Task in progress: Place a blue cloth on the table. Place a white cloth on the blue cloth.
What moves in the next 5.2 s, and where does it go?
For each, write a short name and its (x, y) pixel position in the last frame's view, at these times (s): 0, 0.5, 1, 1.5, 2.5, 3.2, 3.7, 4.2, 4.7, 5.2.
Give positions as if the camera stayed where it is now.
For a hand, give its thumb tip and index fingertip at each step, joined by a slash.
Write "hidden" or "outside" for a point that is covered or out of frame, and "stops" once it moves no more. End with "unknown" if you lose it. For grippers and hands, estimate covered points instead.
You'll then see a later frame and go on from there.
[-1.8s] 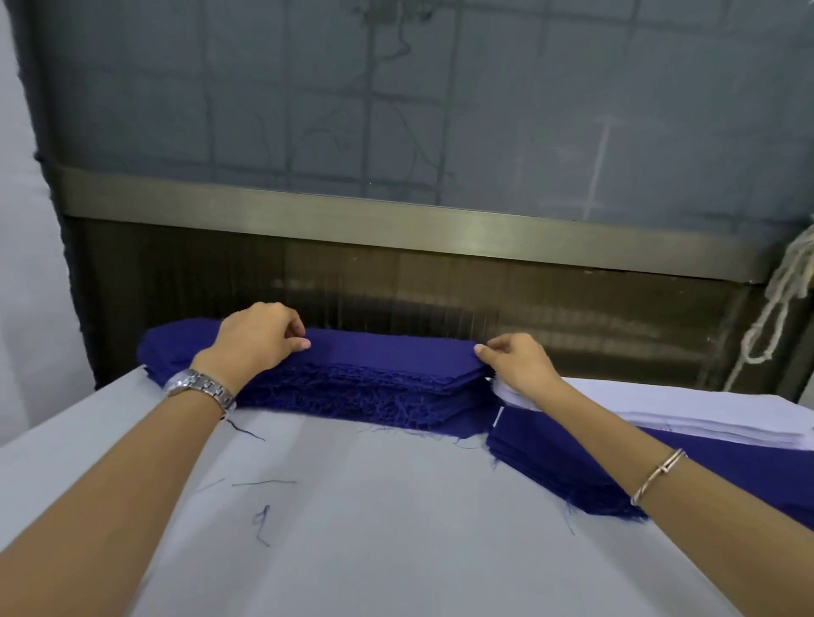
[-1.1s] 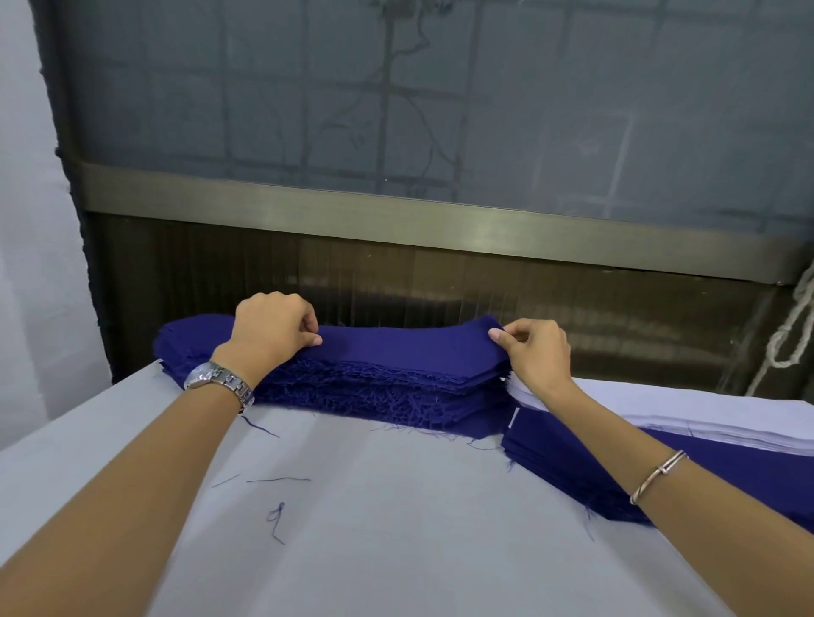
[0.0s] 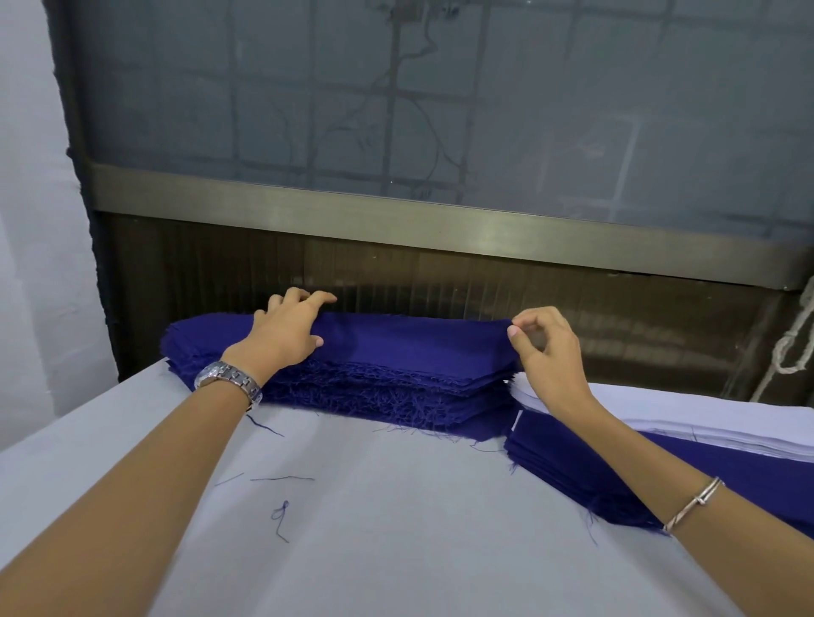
blue collar-shaped cloth: (346, 342) (366, 329) (488, 381) (618, 568) (631, 589) stops
white collar-shaped cloth: (687, 410) (687, 410) (687, 410) (687, 410) (687, 410) (665, 407) (653, 405) (659, 403) (660, 405) (685, 376)
left hand: (318, 339)/(331, 295) (285, 301)/(286, 296) (391, 342)/(394, 347) (406, 487)/(403, 497) (457, 444)/(438, 426) (546, 371)/(530, 368) (537, 376)/(531, 378) (535, 379)/(545, 362) (541, 369)/(541, 367) (532, 329)/(528, 333)
right hand: (514, 329)/(510, 330) (543, 306)/(539, 302) (709, 397)/(708, 402) outside outside outside outside outside outside outside

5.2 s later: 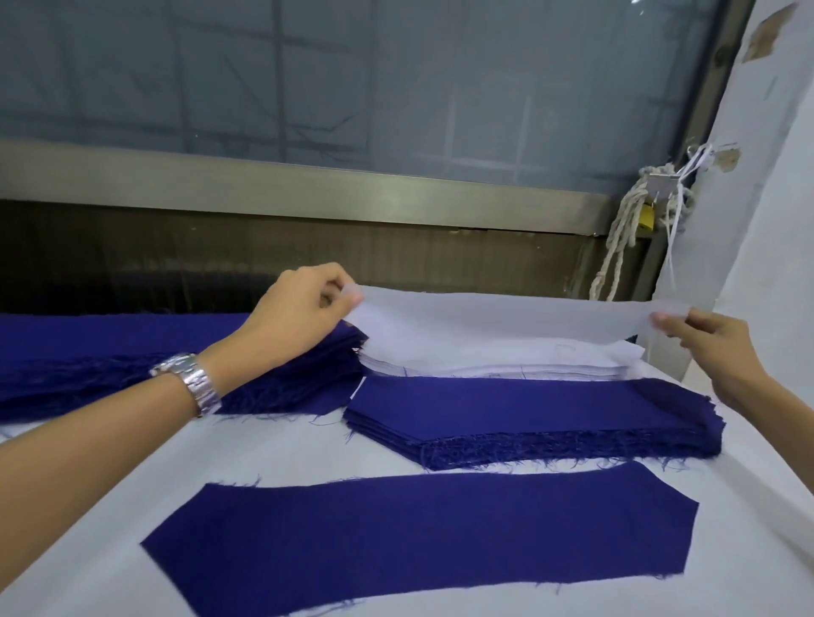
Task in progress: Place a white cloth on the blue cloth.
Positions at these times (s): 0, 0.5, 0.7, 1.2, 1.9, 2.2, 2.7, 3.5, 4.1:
white collar-shaped cloth: (509, 321) (443, 448) (440, 498) (441, 515) stops
left hand: (358, 292)/(357, 296) (223, 446)/(189, 485) (204, 487)/(178, 529) (204, 488)/(201, 504) (202, 500)/(179, 530) (199, 501)/(185, 526) (206, 504)/(183, 518) (193, 507)/(183, 496) (186, 499)/(188, 477)
right hand: (655, 317)/(654, 309) (634, 410)/(637, 418) (637, 454)/(632, 455) (639, 491)/(653, 485) (632, 476)/(640, 478) (631, 480)/(643, 482) (634, 485)/(648, 486) (641, 485)/(665, 474) (650, 482)/(667, 477)

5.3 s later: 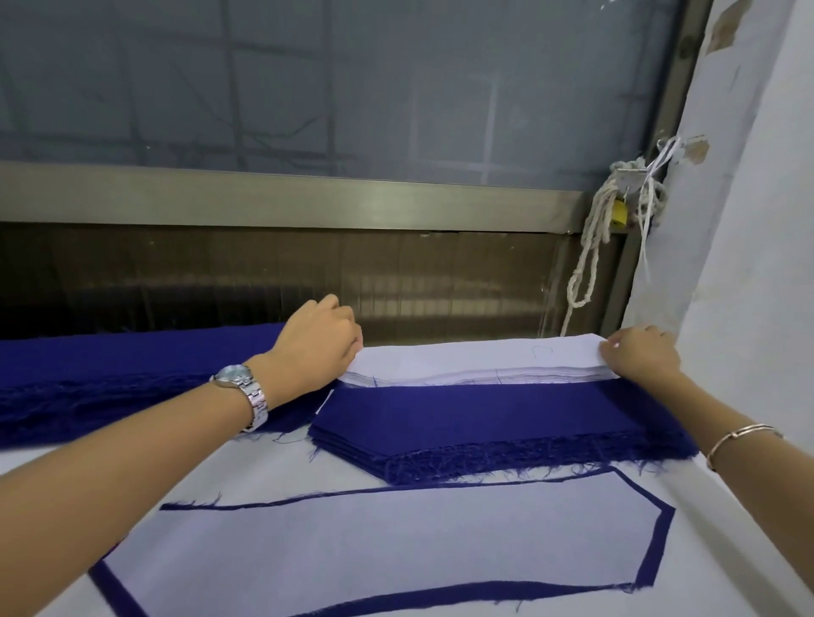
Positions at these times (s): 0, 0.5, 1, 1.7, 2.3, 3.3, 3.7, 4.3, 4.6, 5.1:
white collar-shaped cloth: (481, 355) (479, 356) (486, 344) (478, 311) (422, 453) (413, 532) (415, 532) (429, 530) stops
left hand: (364, 332)/(363, 336) (369, 348)/(363, 347) (361, 352)/(368, 324) (323, 288)/(326, 286) (193, 450)/(158, 490) (163, 526)/(135, 551) (167, 529)/(129, 557) (164, 545)/(138, 552) (155, 546)/(128, 549) (147, 541)/(103, 555)
right hand: (607, 338)/(614, 345) (598, 338)/(598, 333) (621, 316)/(620, 313) (630, 306)/(630, 309) (625, 433)/(653, 440) (626, 492)/(649, 484) (627, 495)/(634, 483) (624, 487)/(626, 475) (619, 487)/(627, 468) (608, 485)/(610, 476)

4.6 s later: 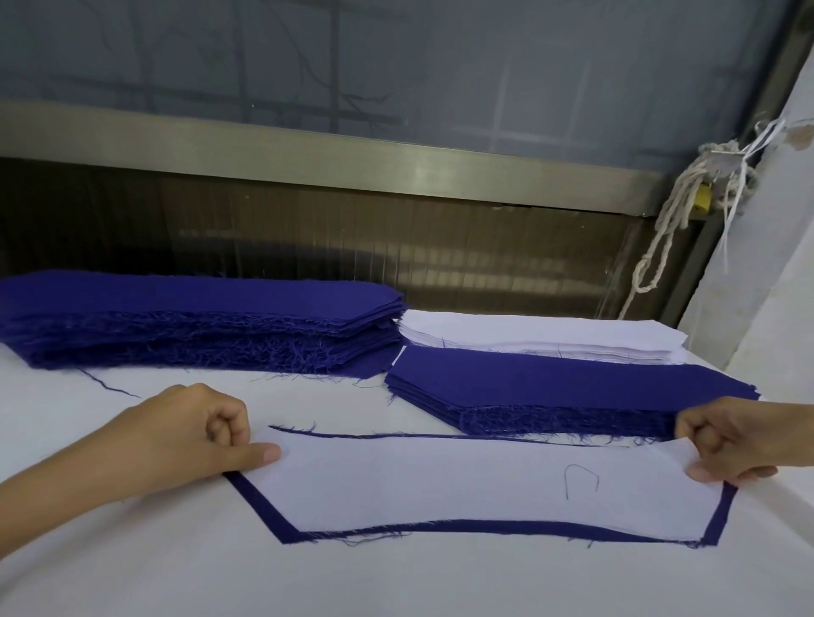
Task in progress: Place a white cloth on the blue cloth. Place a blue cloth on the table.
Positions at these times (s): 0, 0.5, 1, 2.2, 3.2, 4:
blue collar-shaped cloth: (201, 296) (201, 296) (201, 296) (223, 300) (251, 270) (446, 381)
left hand: (283, 449)/(249, 453) (273, 446)/(230, 455) (269, 322)/(258, 329) (168, 297)/(171, 293) (102, 245)/(110, 237) (243, 325)/(247, 327)
right hand: (671, 466)/(679, 451) (660, 463)/(661, 456) (556, 383)/(556, 391) (382, 272)/(384, 275) (417, 242)/(408, 237) (633, 353)/(619, 353)

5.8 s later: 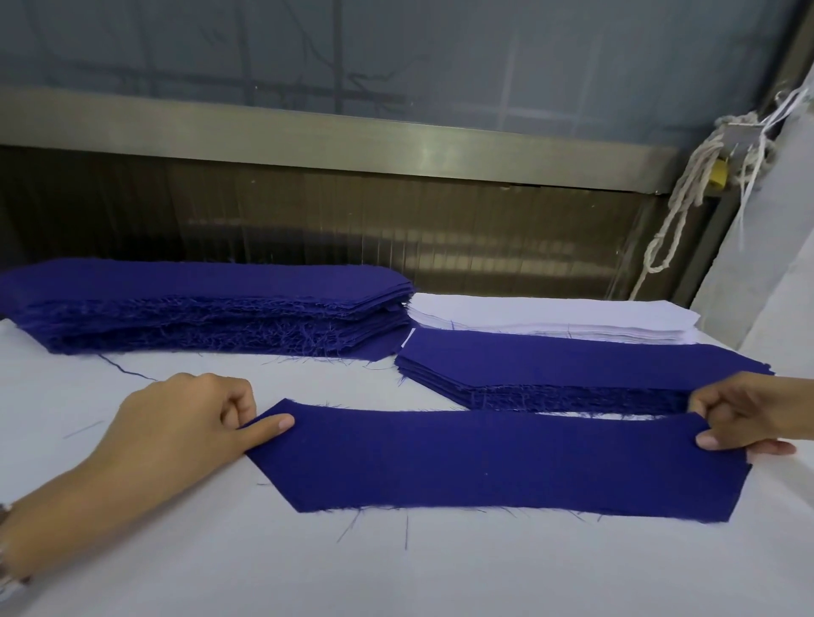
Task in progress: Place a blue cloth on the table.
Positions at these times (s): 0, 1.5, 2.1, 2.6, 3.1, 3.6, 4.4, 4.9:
blue collar-shaped cloth: (499, 459) (503, 460) (510, 458) (548, 339) (574, 341) (567, 355) stops
left hand: (291, 412)/(237, 430) (298, 419)/(284, 429) (277, 441)/(295, 424) (364, 325)/(354, 341) (433, 320)/(423, 332) (427, 334)/(420, 344) (431, 342)/(421, 358) (429, 346)/(417, 364)
right hand: (657, 456)/(666, 450) (691, 444)/(665, 423) (695, 413)/(662, 400) (734, 334)/(729, 343) (749, 329)/(754, 338) (724, 351)/(746, 365) (733, 358)/(754, 372) (733, 356)/(770, 350)

